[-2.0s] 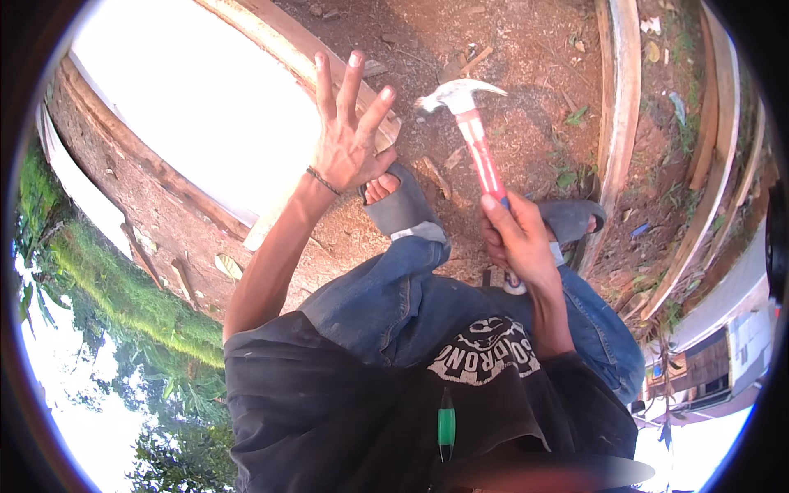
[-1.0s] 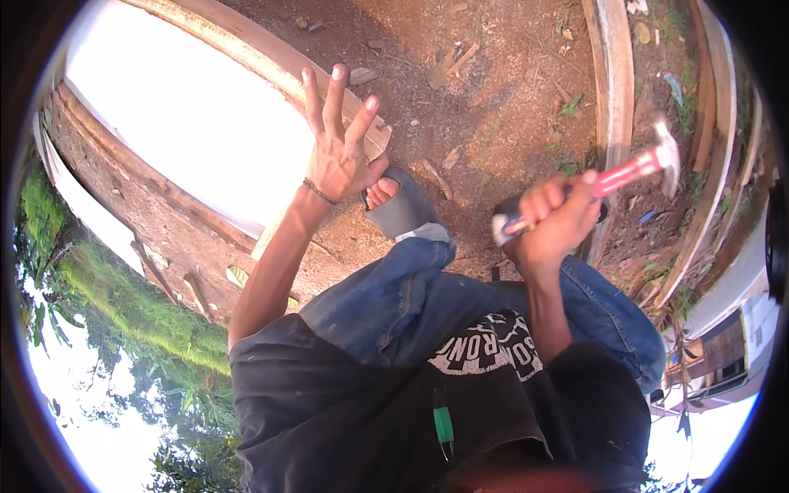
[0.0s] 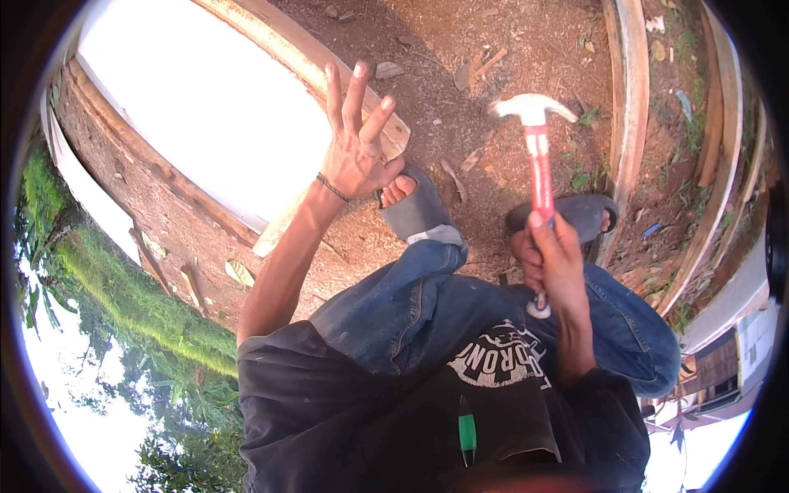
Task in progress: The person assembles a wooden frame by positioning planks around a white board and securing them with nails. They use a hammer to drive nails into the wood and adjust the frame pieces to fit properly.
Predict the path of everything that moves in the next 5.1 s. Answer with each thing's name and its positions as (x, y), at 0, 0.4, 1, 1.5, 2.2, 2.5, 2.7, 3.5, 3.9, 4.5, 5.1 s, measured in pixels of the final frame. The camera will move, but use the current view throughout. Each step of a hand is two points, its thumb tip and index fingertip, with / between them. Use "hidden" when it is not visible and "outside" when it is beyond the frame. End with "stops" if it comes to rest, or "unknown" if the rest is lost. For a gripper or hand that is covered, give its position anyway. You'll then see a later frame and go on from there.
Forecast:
red-handled claw hammer: (541, 187) (509, 181) (564, 172) (515, 148) (509, 111) (500, 102) (505, 106) (487, 111) (447, 100) (446, 90) (450, 92)
left hand: (398, 146)/(398, 98) (398, 148)/(389, 94) (395, 150)/(361, 92) (377, 147)/(366, 125) (398, 134)/(381, 117) (402, 136)/(377, 113) (314, 155)/(285, 147) (253, 215)/(264, 215) (228, 209)/(212, 229) (359, 73)/(348, 50) (357, 79)/(357, 41)
right hand: (540, 213)/(534, 228) (511, 205)/(513, 223) (544, 182)/(548, 196) (501, 155)/(508, 169) (479, 107)/(494, 122) (475, 101)/(490, 117) (476, 102)/(492, 119) (457, 111)/(472, 125) (422, 134)/(422, 131) (465, 135)/(481, 88) unknown

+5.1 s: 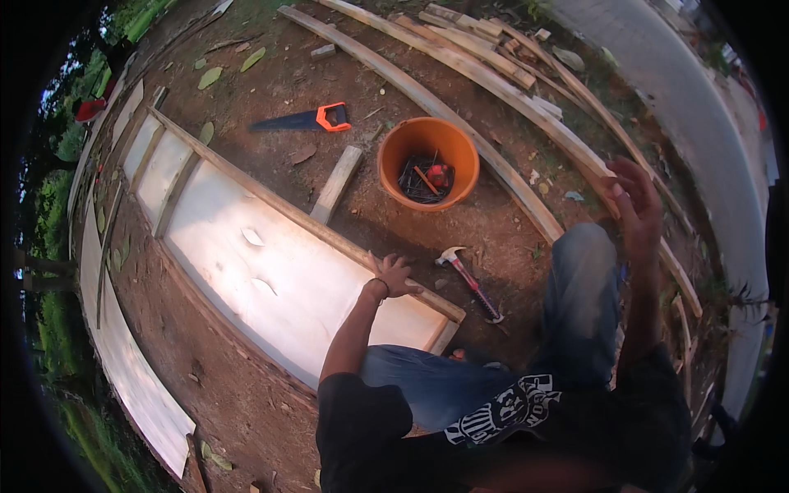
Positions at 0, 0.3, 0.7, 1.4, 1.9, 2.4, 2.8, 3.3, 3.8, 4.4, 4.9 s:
orange bucket of nails: (428, 164) (428, 164) (428, 164) (428, 164) (422, 171) (423, 154) (404, 118) (396, 118) stops
short pale wooden plank: (481, 54) (481, 54) (481, 54) (476, 44) (485, 42) (467, 25) (437, 48) (414, 46) (341, 66) (236, 240) (245, 275)
left hand: (420, 291)/(409, 274) (419, 286)/(407, 274) (418, 302)/(405, 286) (412, 311)/(400, 303) (394, 219)/(398, 224) (435, 205)/(428, 205) (413, 160)/(408, 165) (403, 146)/(389, 167) (402, 276)/(367, 296) (332, 215)/(306, 242) (337, 217)/(314, 231)
right hand: (613, 188)/(613, 161) (626, 199)/(629, 181) (554, 143)/(557, 130) (514, 81)/(518, 66) (516, 68)/(505, 78) (509, 53)/(493, 59) (478, 62)/(463, 78) (467, 73)/(462, 82) (421, 86)/(406, 70) (280, 196)/(263, 187) (271, 234)/(260, 226)

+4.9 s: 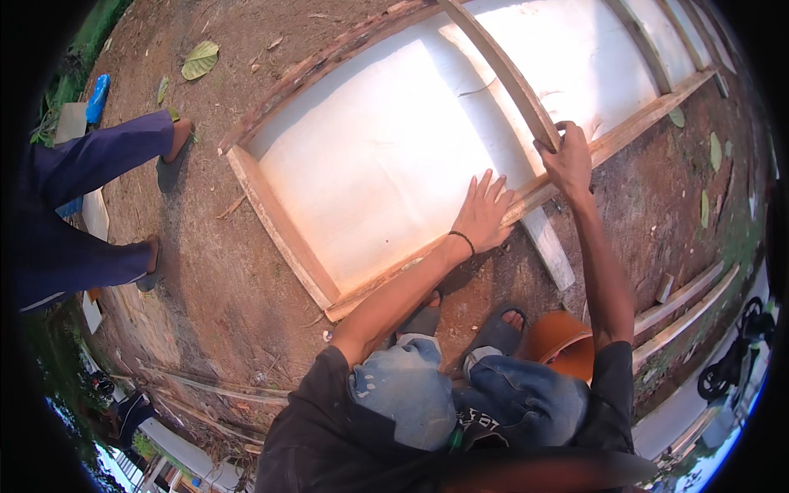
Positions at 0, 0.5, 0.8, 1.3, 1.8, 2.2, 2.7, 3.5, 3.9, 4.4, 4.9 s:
red-handled claw hammer: (376, 326) (376, 326) (376, 326) (376, 326) (376, 326) (357, 334) (360, 329) (364, 328) (366, 327) (342, 340) (352, 337)
short pale wooden plank: (505, 71) (534, 125) (578, 132) (538, 195) (551, 161) (552, 153) (522, 101) (525, 108) (520, 107) (511, 108) (531, 116)
left hand: (510, 227)/(512, 190) (537, 172)/(514, 134) (522, 176)/(514, 147) (505, 168)/(520, 164) (489, 180)/(495, 155) (381, 319)/(380, 304) (387, 319)/(381, 309) (388, 336)/(383, 327) (409, 370)/(401, 361) (420, 380)/(411, 371) (412, 299)/(398, 292)
right hand: (539, 139)/(556, 130) (517, 201)/(509, 181) (643, 218)/(625, 144) (648, 260)/(638, 240) (632, 255)/(638, 234) (637, 248)/(642, 228) (582, 195)/(584, 179) (563, 186)/(575, 171) (566, 191)/(569, 176) (573, 192)/(573, 178) (577, 191)/(572, 177)

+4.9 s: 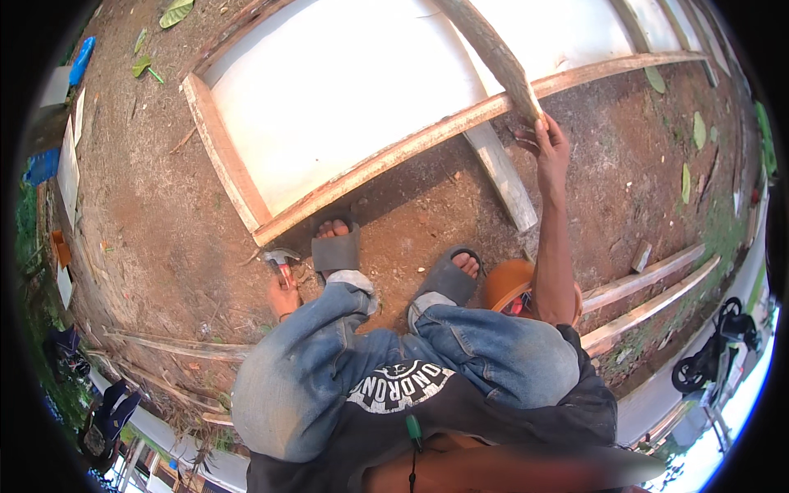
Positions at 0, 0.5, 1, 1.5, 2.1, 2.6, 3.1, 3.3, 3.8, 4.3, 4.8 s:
short pale wooden plank: (487, 43) (493, 46) (466, 24) (461, 20) (469, 24) (477, 31) (486, 42) (487, 47) (451, 17) (617, 100) (595, 335)
left hand: (353, 238)/(339, 231) (296, 283)/(287, 284) (288, 279)/(279, 278) (288, 280)/(279, 278) (292, 281)/(283, 278) (296, 282)/(287, 279) (293, 285)/(284, 282) (293, 284)/(284, 285) (287, 259)/(278, 261) (311, 250)/(300, 239) (408, 211)/(405, 198)
right hand: (537, 121)/(532, 110) (536, 116)/(534, 111) (505, 98)/(522, 98) (499, 96)/(515, 85) (502, 97)/(519, 86) (508, 101)/(520, 91) (505, 98)/(521, 88) (503, 99)/(523, 90) (485, 95)/(509, 86) (589, 197)/(599, 198) (492, 383)/(493, 390)

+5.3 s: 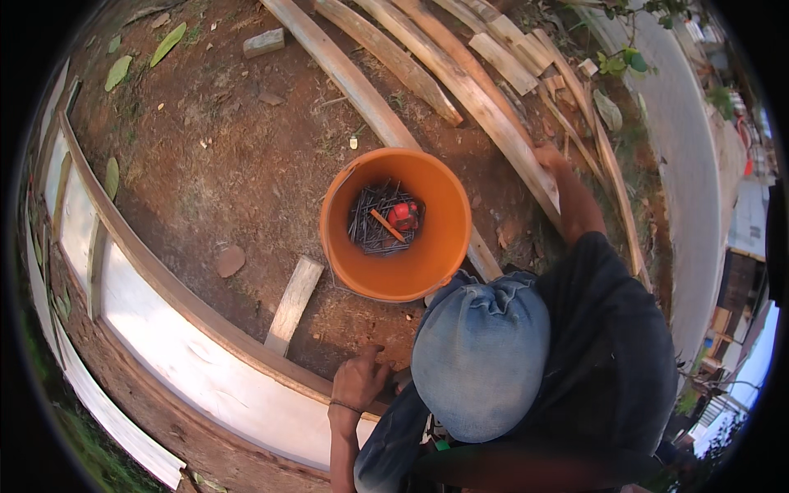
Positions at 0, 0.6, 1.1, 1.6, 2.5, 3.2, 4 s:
reddish-brown wooden plank: (471, 64) (482, 69) (463, 79) (461, 76) (460, 75) (454, 70) hidden
left hand: (387, 364)/(376, 350) (398, 363)/(389, 345) (405, 368)/(399, 345) (407, 369)/(396, 350) (418, 354)/(405, 335) (423, 346)/(412, 328) (381, 331)/(364, 327)
right hand: (525, 147)/(529, 148) (526, 149)/(543, 141) (517, 165)/(529, 148) (520, 163)/(528, 149) (512, 199)/(529, 182) (480, 240)/(474, 214) (508, 152)/(511, 137)

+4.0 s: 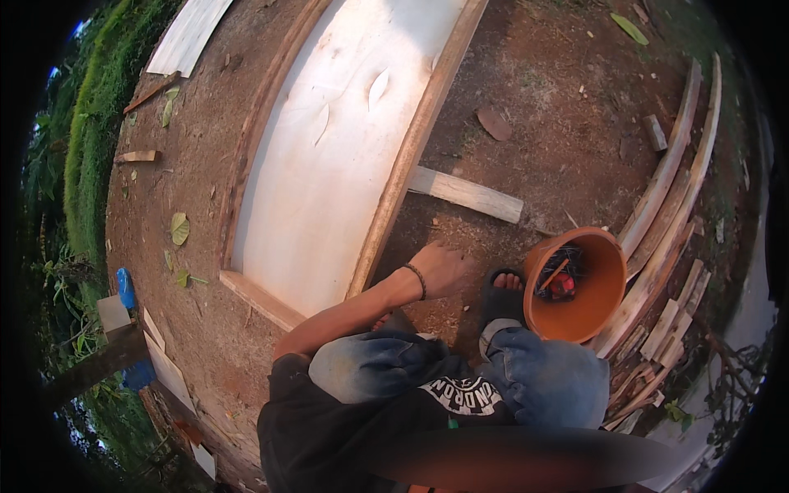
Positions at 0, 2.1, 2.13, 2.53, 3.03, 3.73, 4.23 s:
whitish square wooden beam: (466, 194) (647, 182) (651, 184) (620, 186) (611, 147) (390, 128) (362, 133)
wooden frame with white board: (345, 111) (349, 156) (348, 154) (352, 142) (351, 145) (355, 140) (355, 140)
left hand: (464, 286)/(459, 268) (308, 345)/(320, 336) (313, 345)/(326, 337) (307, 337)/(317, 329) (307, 341)/(316, 328) (320, 331)/(331, 327) (367, 331)/(340, 321)
right hand: (601, 350)/(608, 349) (743, 264)/(748, 238) (749, 271)/(756, 245) (662, 226)/(669, 190) (651, 206)/(651, 182) (397, 127)/(395, 105) (367, 135)/(369, 123)

